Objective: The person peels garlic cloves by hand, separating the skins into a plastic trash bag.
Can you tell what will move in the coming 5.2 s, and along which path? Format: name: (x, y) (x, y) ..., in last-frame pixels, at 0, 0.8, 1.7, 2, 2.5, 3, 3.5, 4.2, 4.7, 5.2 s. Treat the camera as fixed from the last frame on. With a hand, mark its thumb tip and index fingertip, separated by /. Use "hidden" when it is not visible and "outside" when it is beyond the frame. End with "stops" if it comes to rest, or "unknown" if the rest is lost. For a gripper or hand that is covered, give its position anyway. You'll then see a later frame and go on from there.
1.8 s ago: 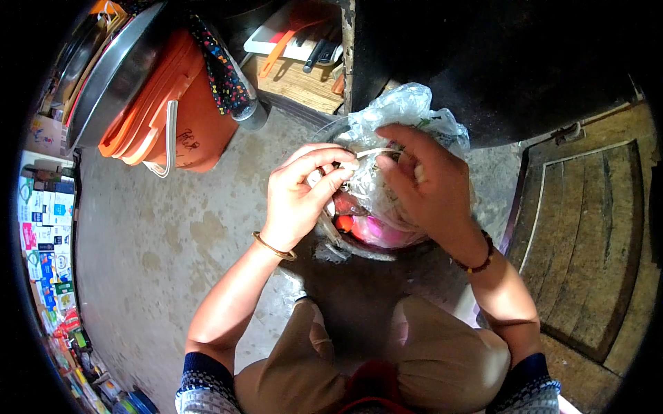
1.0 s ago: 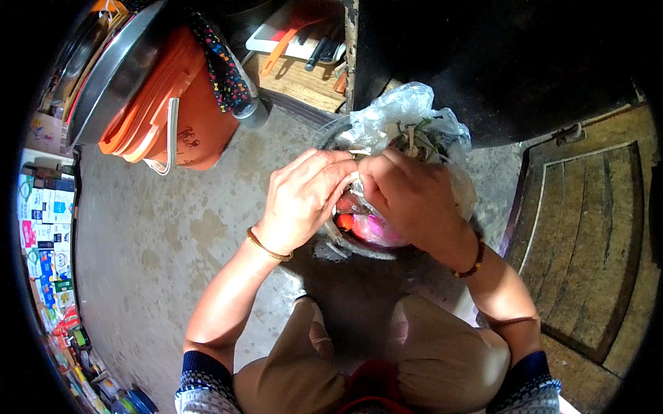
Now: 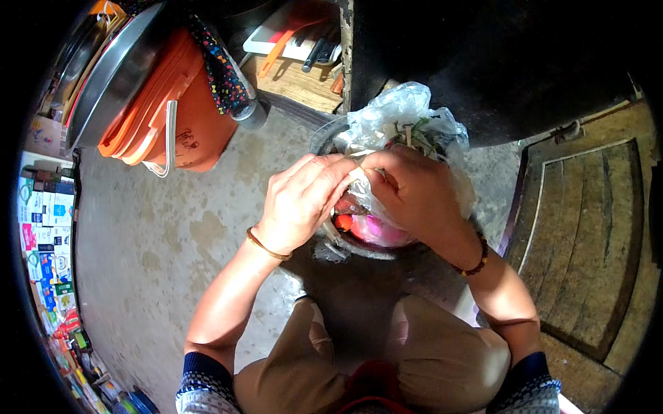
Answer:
garlic cloves with papery skin: (350, 164) (345, 162) (354, 172) (367, 177) (340, 172) (351, 191) (349, 190) (347, 183) (336, 181) (360, 174)
handful of peeled garlic cloves: hidden hidden hidden hidden (421, 156) (388, 189) (384, 189) (380, 184) (386, 182) (396, 171)
left hand: (343, 184)/(350, 165) (340, 163)/(343, 156) (352, 172)/(355, 167) (365, 176)/(370, 176) (354, 194)/(365, 153) (365, 213)/(371, 175) (365, 216)/(373, 173) (362, 203)/(366, 160) (360, 194)/(365, 151) (355, 179)/(353, 161)
right hand: (373, 177)/(372, 170) (399, 157)/(398, 146) (402, 151)/(410, 148) (367, 169)/(378, 172) (419, 139)/(404, 136) (363, 204)/(368, 184) (361, 200)/(366, 185) (362, 190)/(365, 173) (370, 167)/(365, 169) (370, 173)/(366, 172)

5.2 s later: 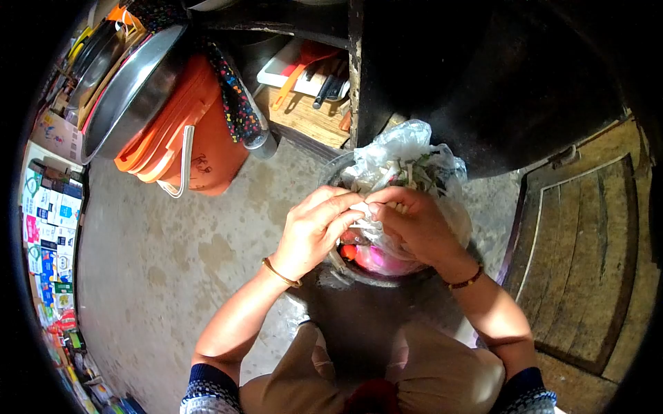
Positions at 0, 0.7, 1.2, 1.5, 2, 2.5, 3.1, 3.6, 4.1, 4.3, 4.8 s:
garlic cloves with papery skin: (364, 210) (368, 212) (365, 208) (348, 192) (362, 205) (366, 208) (350, 197) (355, 202) (362, 205) (355, 205) (361, 207)
handful of peeled garlic cloves: (396, 207) (398, 209) (398, 207) (397, 208) (398, 205) (398, 204) (395, 210) (383, 215) (390, 212) (398, 201) (392, 211)
left hand: (359, 214)/(358, 198) (362, 224)/(364, 211) (364, 217)/(366, 202) (345, 195)/(358, 188) (360, 211)/(365, 204) (365, 213)/(368, 198) (342, 197)/(353, 191) (356, 209)/(359, 198) (366, 212)/(369, 205) (362, 211)/(360, 198) (358, 217)/(359, 205)
right hand: (373, 209)/(369, 208) (376, 214)/(377, 211) (375, 211)/(378, 210) (372, 211)/(375, 210) (374, 207)/(376, 204) (374, 209)/(380, 206) (369, 213)/(374, 210) (369, 212)/(374, 210) (374, 215)/(379, 211) (380, 203)/(381, 198) (374, 214)/(377, 210)

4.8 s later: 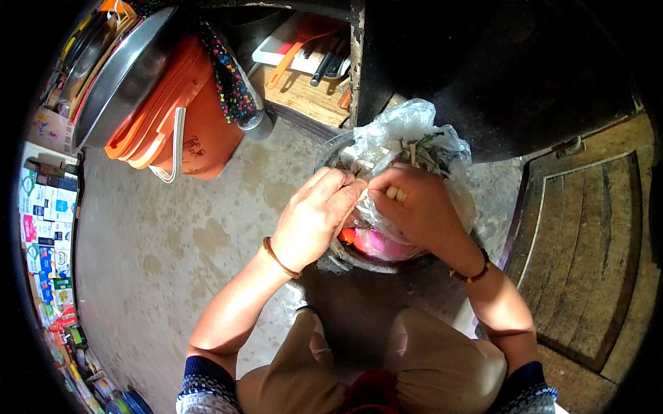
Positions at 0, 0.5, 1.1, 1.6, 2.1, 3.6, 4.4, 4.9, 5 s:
handful of peeled garlic cloves: (396, 194) (401, 185) (396, 191) (398, 193) hidden (380, 196) (404, 188) hidden hidden
left hand: (359, 198)/(361, 186) (363, 197)/(369, 185) (351, 183)/(365, 176) (363, 195)/(369, 183) (361, 198)/(356, 174) (364, 208)/(365, 175) (356, 203)/(364, 184) (373, 409)/outside (371, 409)/outside
right hand: (376, 196)/(380, 192) (381, 192)/(383, 191) (373, 193)/(371, 185) (376, 195)/(380, 194) (390, 183)/(395, 176) (366, 199)/(368, 189) (378, 201)/(372, 188) outside outside

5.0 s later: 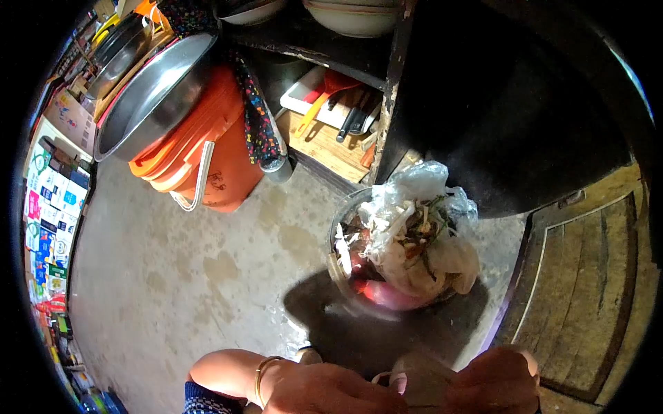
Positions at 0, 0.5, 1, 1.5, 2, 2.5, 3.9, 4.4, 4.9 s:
garlic cloves with papery skin: hidden hidden (382, 250) (380, 247) (374, 232) (372, 245) (371, 236) (376, 241) (375, 245)
handful of peeled garlic cloves: hidden hidden (420, 252) (415, 249) (413, 241) (415, 244) (405, 247) (403, 254) (412, 244)
left hand: outside (390, 413)/outside (366, 260)/(379, 245) (371, 252)/(375, 238) (366, 233)/(377, 228) (381, 253)/(384, 233) (376, 238)/(381, 218) (379, 244)/(380, 233) (374, 233)/(383, 242)
right hand: outside outside (397, 255)/(391, 264) (398, 256)/(388, 255) (390, 243)/(388, 237) (396, 245)/(396, 241) (388, 245)/(388, 238) (392, 247)/(396, 245) (394, 247)/(386, 248)

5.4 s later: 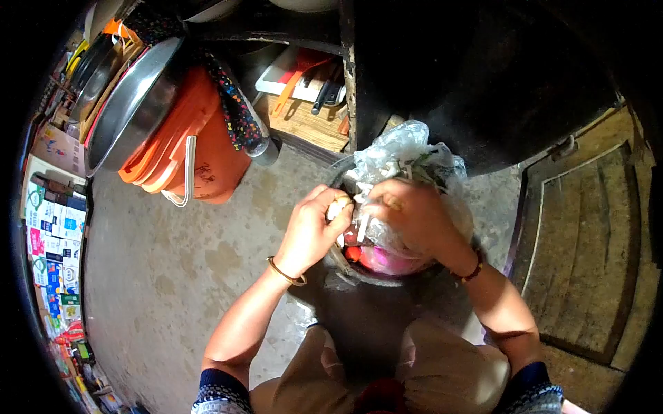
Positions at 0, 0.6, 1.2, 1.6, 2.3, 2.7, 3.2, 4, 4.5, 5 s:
garlic cloves with papery skin: (338, 208) (354, 218) (316, 272) (332, 258) (356, 238) (367, 229) (361, 223) (352, 203) (353, 210) (347, 202)
handful of peeled garlic cloves: (392, 203) (386, 215) (416, 256) (411, 246) (403, 231) (399, 224) (394, 210) (396, 202) (386, 215) (390, 210)
left hand: (348, 211)/(345, 202) (358, 220)/(355, 212) (354, 266)/(355, 260) (206, 316)/(255, 345) (374, 310)/(328, 325) (367, 242)/(372, 207) (362, 232)/(360, 215) (345, 204)/(349, 191) (353, 210)/(363, 196) (336, 196)/(353, 195)
right hand: (369, 207)/(376, 199) (369, 220)/(371, 215) (378, 274)/(376, 254) outside outside/(420, 412) (375, 228)/(373, 234) (371, 222)/(370, 221) (372, 210)/(371, 204) (371, 216)/(372, 210) (377, 203)/(380, 193)

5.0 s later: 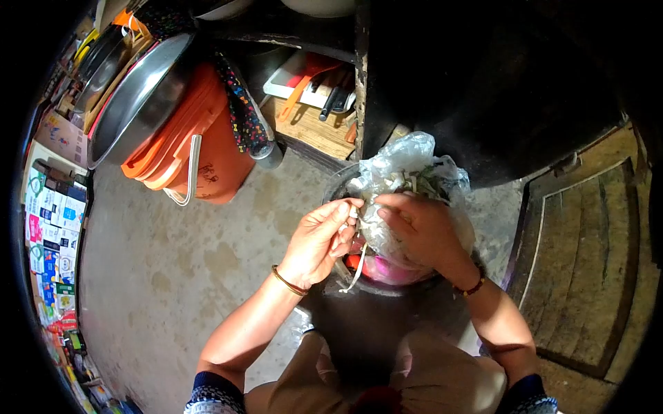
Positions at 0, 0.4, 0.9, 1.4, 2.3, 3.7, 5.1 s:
garlic cloves with papery skin: (352, 211) (361, 217) (361, 219) (356, 216) (349, 210) (364, 221) (336, 234)
handful of peeled garlic cloves: (394, 221) (397, 218) (398, 218) (397, 221) (412, 220) (393, 238) (426, 234)
left hand: (342, 205)/(359, 205) (348, 213)/(366, 209) (349, 213)/(367, 211) (354, 211)/(366, 209) (357, 215)/(363, 199) (362, 227)/(355, 220) (364, 223)/(365, 191)
right hand: (382, 214)/(385, 204) (373, 221)/(374, 219) (374, 227)/(372, 224) (377, 222)/(378, 219) (404, 191)/(390, 199) (373, 227)/(368, 234) (391, 239)/(370, 233)

